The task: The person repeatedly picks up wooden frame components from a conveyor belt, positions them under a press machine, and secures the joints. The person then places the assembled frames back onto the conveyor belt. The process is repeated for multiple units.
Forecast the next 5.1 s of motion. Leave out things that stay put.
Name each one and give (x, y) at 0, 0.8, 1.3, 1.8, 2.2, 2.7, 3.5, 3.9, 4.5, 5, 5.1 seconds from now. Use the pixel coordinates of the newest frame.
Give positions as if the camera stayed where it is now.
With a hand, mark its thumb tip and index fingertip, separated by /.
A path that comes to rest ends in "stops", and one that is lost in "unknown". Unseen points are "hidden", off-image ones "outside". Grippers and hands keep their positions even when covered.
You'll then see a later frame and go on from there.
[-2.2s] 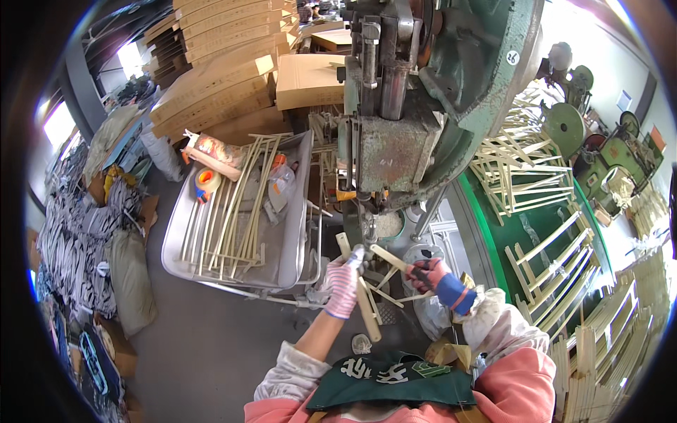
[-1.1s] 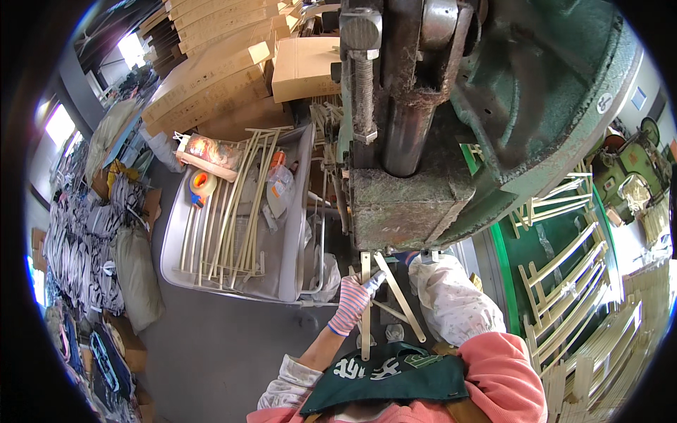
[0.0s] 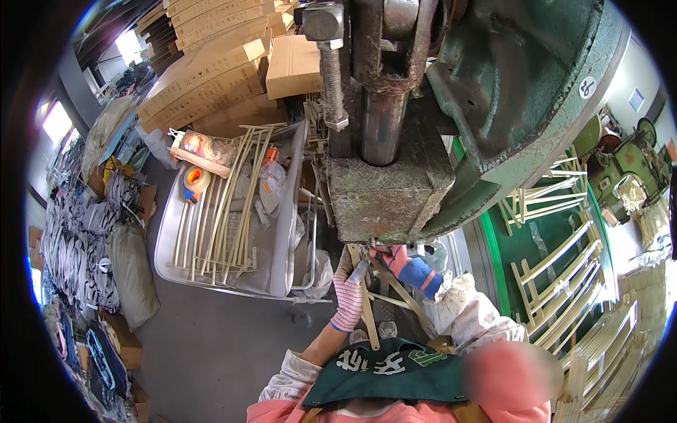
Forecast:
cream hinged slatted frame: (384, 295) (370, 290) (363, 295) (352, 293) (359, 291) (366, 284) (368, 280) (366, 278) (369, 303) (483, 333) (483, 347)
left hand: (364, 263)/(358, 245) (362, 259)/(366, 244) (363, 262)/(367, 250) (362, 264)/(364, 249) (364, 262)/(364, 247) (369, 263)/(374, 253) (334, 294)/(337, 307) (333, 293)/(334, 306) (307, 323)/(304, 314) (462, 341)/(468, 311) (476, 341)/(488, 315)
right hand: (374, 252)/(371, 241) (382, 235)/(377, 230) (374, 242)/(371, 246) (370, 253)/(369, 254) (367, 287)/(377, 251) (378, 287)/(378, 268) (412, 276)/(405, 281) (409, 275)/(404, 283) (444, 321)/(443, 309) (539, 329)/(533, 338) (566, 347)/(557, 353)

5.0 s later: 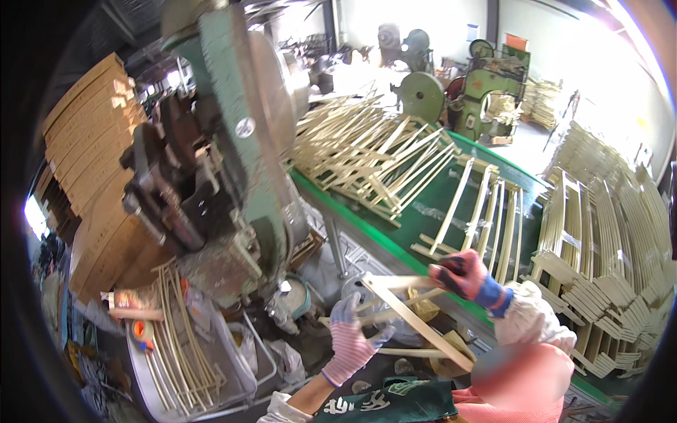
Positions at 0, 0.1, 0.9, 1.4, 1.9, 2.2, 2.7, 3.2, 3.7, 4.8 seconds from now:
cream hinged slatted frame: (402, 312) (414, 321) (438, 176) (350, 132) (355, 140) (355, 140) (355, 140) (355, 140) hidden hidden
cream hinged slatted frame: (459, 209) (459, 209) (459, 209) (459, 209) (459, 209) (459, 209) (458, 212) (490, 133) (505, 163) (352, 364)
left hand: (389, 329)/(371, 305) (402, 321)/(390, 297) (528, 250)/(536, 235) (402, 312)/(401, 305) (426, 301)/(425, 296) (419, 269)/(418, 268) (424, 254)/(423, 250) (441, 257)/(438, 251) (476, 222)/(447, 199) (305, 342)/(316, 341)
right hand: (432, 275)/(438, 285) (468, 268)/(469, 279) (491, 251)/(491, 237) (372, 141)/(379, 138) (424, 271)/(421, 251) (460, 283)/(465, 262) (442, 255)/(443, 255) (509, 107)/(518, 95) (594, 75)/(595, 64) (351, 341)/(343, 345)

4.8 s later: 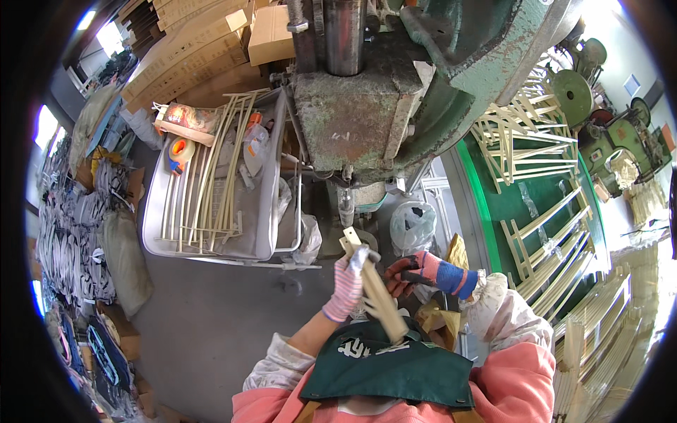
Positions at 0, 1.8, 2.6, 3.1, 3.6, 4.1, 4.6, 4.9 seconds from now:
cream hinged slatted frame: (372, 288) (411, 276) (363, 251) (362, 246) (364, 248) (359, 248) (357, 244) (352, 235)
left hand: (361, 249)/(370, 254) (248, 275)/(266, 280) (350, 211)/(351, 215) (354, 205)/(355, 213) (351, 210)/(354, 216) (350, 211)/(350, 221) (341, 208)/(344, 205) (347, 209)/(346, 201)
right hand: (402, 275)/(390, 272) (573, 202)/(568, 202) (383, 234)/(377, 233) (376, 207)/(376, 204) (372, 210)/(371, 205) (365, 193)/(354, 193) (361, 229)/(355, 200) (372, 234)/(359, 196)

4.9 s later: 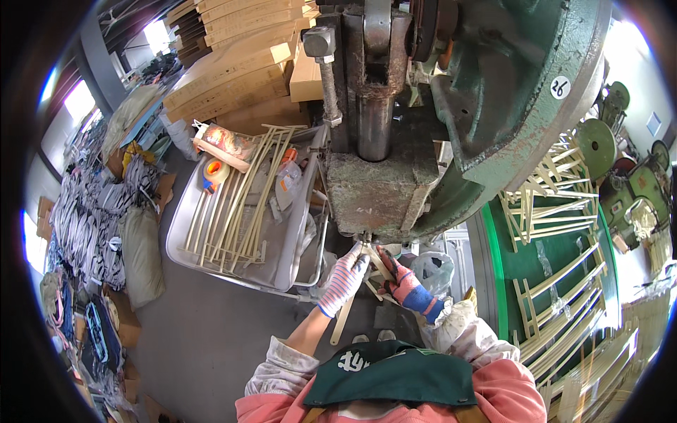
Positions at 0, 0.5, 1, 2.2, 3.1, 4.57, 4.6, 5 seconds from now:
cream hinged slatted frame: (368, 283) (364, 288) (365, 278) (301, 340) (360, 363) (373, 291) stops
left hand: (366, 259)/(367, 251) (357, 269)/(355, 255) (336, 285)/(338, 297) (225, 305)/(208, 287) (364, 382)/(368, 366) (372, 254)/(374, 256) stops
right hand: (387, 284)/(379, 248) (389, 282)/(388, 261) (393, 285)/(392, 294) (428, 296)/(426, 299) (400, 344)/(399, 345) (387, 247)/(385, 245) (387, 247)/(385, 245) (394, 254)/(388, 250)

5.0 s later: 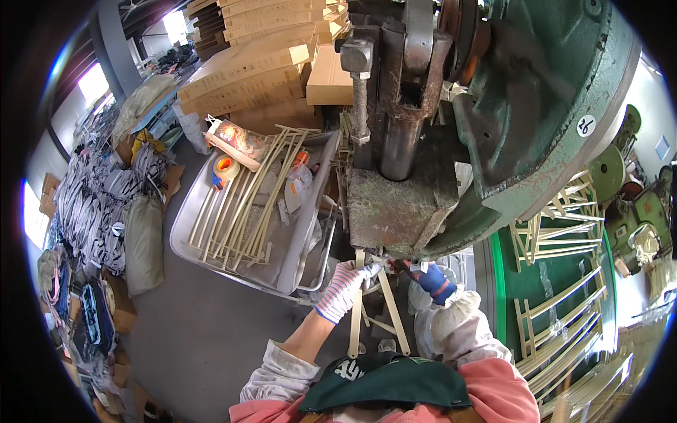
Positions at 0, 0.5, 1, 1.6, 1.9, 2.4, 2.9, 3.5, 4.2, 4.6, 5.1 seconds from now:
cream hinged slatted frame: (376, 304) (371, 303) (376, 305) (379, 304) (378, 301) (375, 303) (377, 304) (368, 300) (375, 292) (373, 290) (370, 287)
left hand: (378, 265)/(376, 267) (380, 271)/(374, 274) (379, 267)/(373, 274) (382, 271)/(378, 277) (364, 271)/(367, 258) (366, 268)/(368, 254) (369, 266)/(375, 259) (369, 269)/(370, 278) (363, 293)/(354, 277) (336, 293)/(337, 307) (334, 291)/(335, 305)
right hand: (400, 267)/(394, 262) (403, 295)/(393, 292) (401, 292)/(392, 291) (378, 258)/(376, 262) (385, 256)/(386, 253) (380, 264)/(380, 263) (382, 263)/(387, 260) (384, 259)/(375, 268) (394, 302)/(393, 287) (411, 292)/(409, 295) (411, 291)/(410, 297)

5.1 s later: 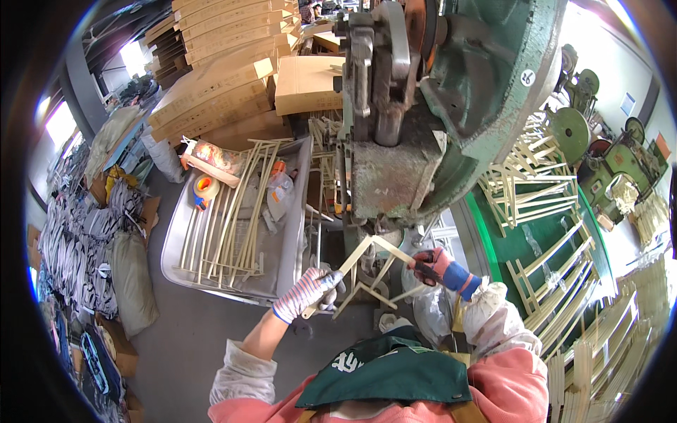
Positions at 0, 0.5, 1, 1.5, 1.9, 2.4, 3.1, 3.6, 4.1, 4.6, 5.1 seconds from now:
cream hinged slatted frame: (370, 271) (387, 295) (495, 325) (526, 287) (557, 190) (514, 125) (565, 190) (571, 206) (570, 189) (559, 193) (554, 198)
left hand: (339, 278)/(342, 292) (331, 310)/(329, 302) (513, 316)/(522, 285) (573, 344)/(569, 337) (583, 308)/(592, 301) (491, 301)/(492, 297) (504, 315)/(504, 310) (510, 278)/(509, 270) (525, 214)/(519, 217) (527, 202)/(521, 190) (520, 235)/(524, 225)
right hand: (410, 265)/(410, 272) (455, 305)/(456, 292) (585, 318)/(573, 327) (568, 372)/(580, 347) (564, 238)/(569, 228) (513, 131)/(520, 130) (525, 325)/(538, 311) (547, 266)/(556, 257) (552, 227)/(553, 224) (519, 207)/(519, 200) (530, 218)/(537, 219)

